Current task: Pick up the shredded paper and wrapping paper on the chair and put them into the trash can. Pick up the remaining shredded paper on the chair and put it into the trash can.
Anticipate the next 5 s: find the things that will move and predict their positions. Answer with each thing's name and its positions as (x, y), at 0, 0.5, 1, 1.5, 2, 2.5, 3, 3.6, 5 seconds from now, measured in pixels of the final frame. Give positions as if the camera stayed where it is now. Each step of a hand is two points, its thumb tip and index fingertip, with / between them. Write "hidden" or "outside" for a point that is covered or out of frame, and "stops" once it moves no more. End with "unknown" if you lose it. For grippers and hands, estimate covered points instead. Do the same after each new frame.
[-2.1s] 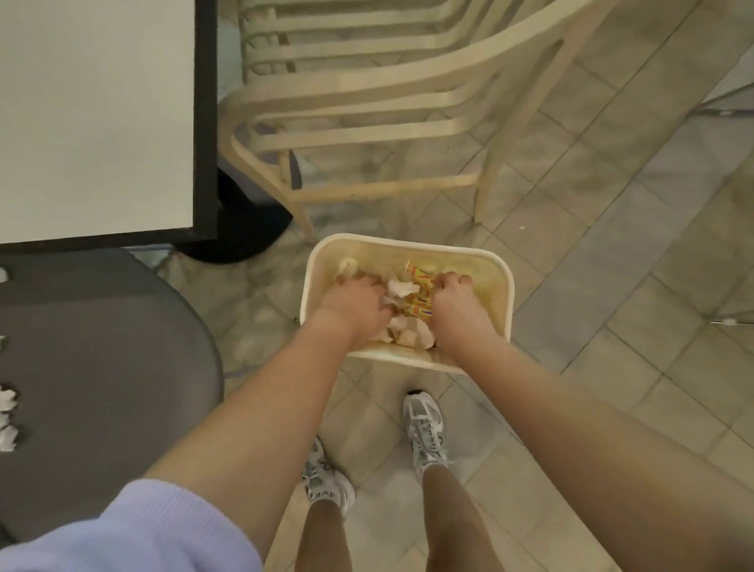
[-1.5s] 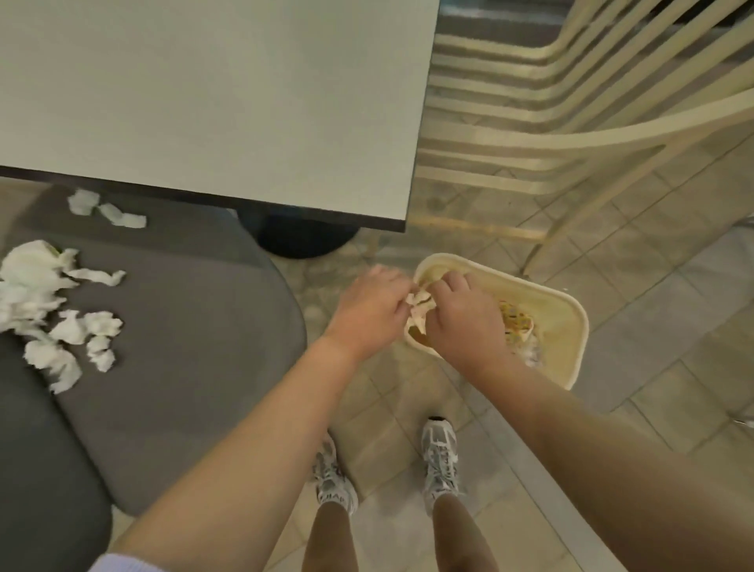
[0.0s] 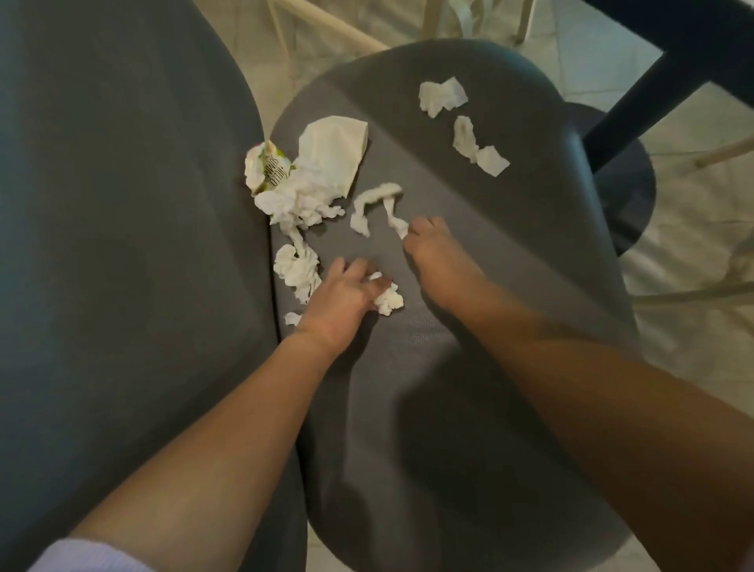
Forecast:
small crumpled white tissue bunch: (384, 295) (439, 373) (599, 453) outside outside hidden hidden hidden hidden
thin twisted tissue strip: (379, 200) (502, 374) outside hidden hidden hidden hidden hidden hidden
tissue wad with yellow wrapper: (291, 192) (291, 192) (291, 192) (291, 192) (291, 192) (291, 192) (291, 192) (291, 192) (392, 254)
cream wrapping paper: (335, 150) (335, 150) (335, 150) (335, 150) (335, 150) (335, 150) (335, 150) (335, 150) (456, 230)
left hand: (361, 315)/(380, 286) (425, 383)/(444, 359) (603, 462)/(595, 425) outside outside outside (486, 376)/(508, 342) (343, 237)/(355, 198) (383, 264)/(389, 240)
right hand: (427, 249)/(410, 244) (507, 375)/(488, 338) (665, 484)/(637, 453) outside outside outside (639, 367)/(613, 318) (419, 202)/(406, 164) (461, 267)/(456, 214)

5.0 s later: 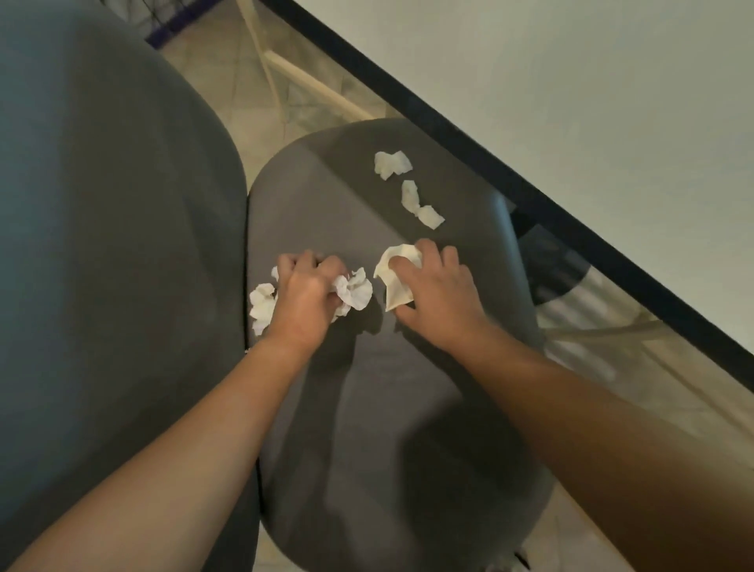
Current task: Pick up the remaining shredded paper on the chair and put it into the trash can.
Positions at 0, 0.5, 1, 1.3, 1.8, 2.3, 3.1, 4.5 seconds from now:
tissue wad with yellow wrapper: (346, 290) (489, 410) outside outside (748, 571) (688, 534) hidden hidden
cream wrapping paper: (397, 274) (557, 419) outside outside outside outside hidden hidden
long crumpled white tissue: (263, 305) (263, 305) (263, 305) (263, 305) (263, 305) (263, 305) (263, 305) (297, 303)
left hand: (335, 299)/(341, 280) (489, 430)/(503, 418) outside outside outside (714, 556)/(717, 532) outside (282, 327)/(302, 292)
right hand: (398, 304)/(395, 262) (562, 467)/(562, 408) outside outside outside outside outside (368, 294)/(355, 269)

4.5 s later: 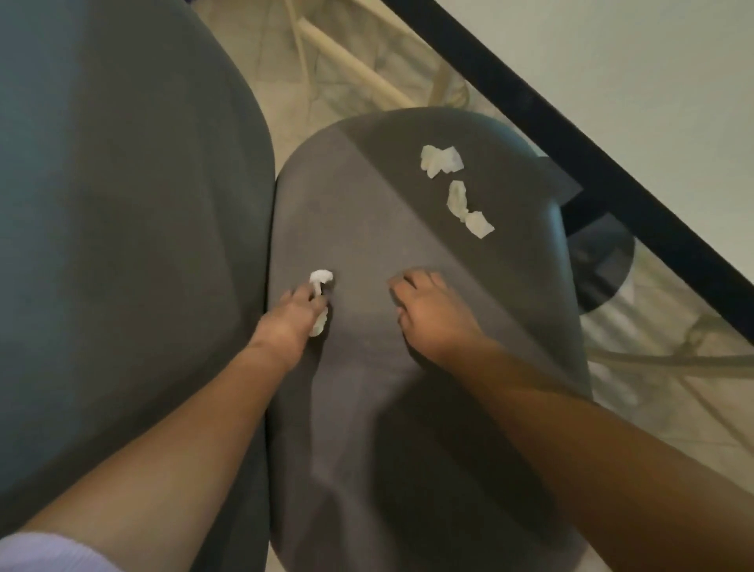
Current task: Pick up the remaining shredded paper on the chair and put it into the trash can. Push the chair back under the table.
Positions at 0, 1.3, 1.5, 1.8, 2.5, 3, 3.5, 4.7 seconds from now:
long crumpled white tissue: (318, 302) (373, 224) (381, 254) (450, 345) outside hidden hidden hidden
pair of white paper scraps: (456, 191) (452, 239) (440, 258) hidden hidden hidden hidden hidden
left hand: (303, 328)/(325, 291) (362, 246)/(369, 248) (363, 278)/(374, 273) (420, 364)/(439, 366) outside outside outside unknown
right hand: (402, 303)/(389, 274) (447, 242)/(428, 233) (461, 280)/(439, 268) (532, 373)/(510, 352) outside outside outside unknown

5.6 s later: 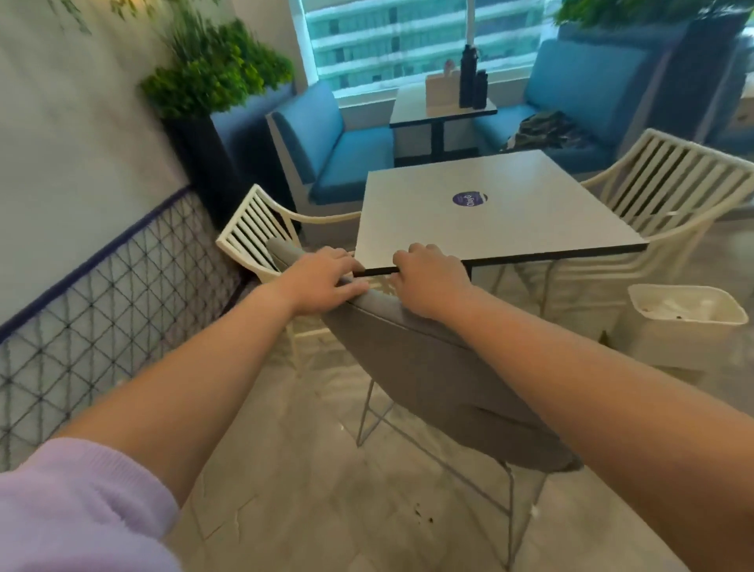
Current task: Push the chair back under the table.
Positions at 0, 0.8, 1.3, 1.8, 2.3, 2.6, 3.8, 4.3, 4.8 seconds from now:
gray upholstered chair: (424, 377) (411, 378) (479, 377) (532, 371) (509, 372) (526, 365) (575, 321) (566, 306) (575, 311)
left hand: (371, 285)/(363, 274) (345, 304)/(335, 281) (408, 314)/(382, 289) (484, 323)/(444, 293) (453, 304)/(424, 294) (461, 293)/(425, 294) (556, 253)/(507, 272) (547, 241)/(504, 258) (555, 249)/(508, 274)
right hand: (394, 271)/(397, 261) (361, 319)/(404, 308) (448, 329)/(488, 313) (534, 334)/(565, 312) (560, 304)/(589, 323) (564, 301)/(597, 322) (635, 248)/(657, 264) (622, 234)/(641, 249) (634, 240)/(651, 257)

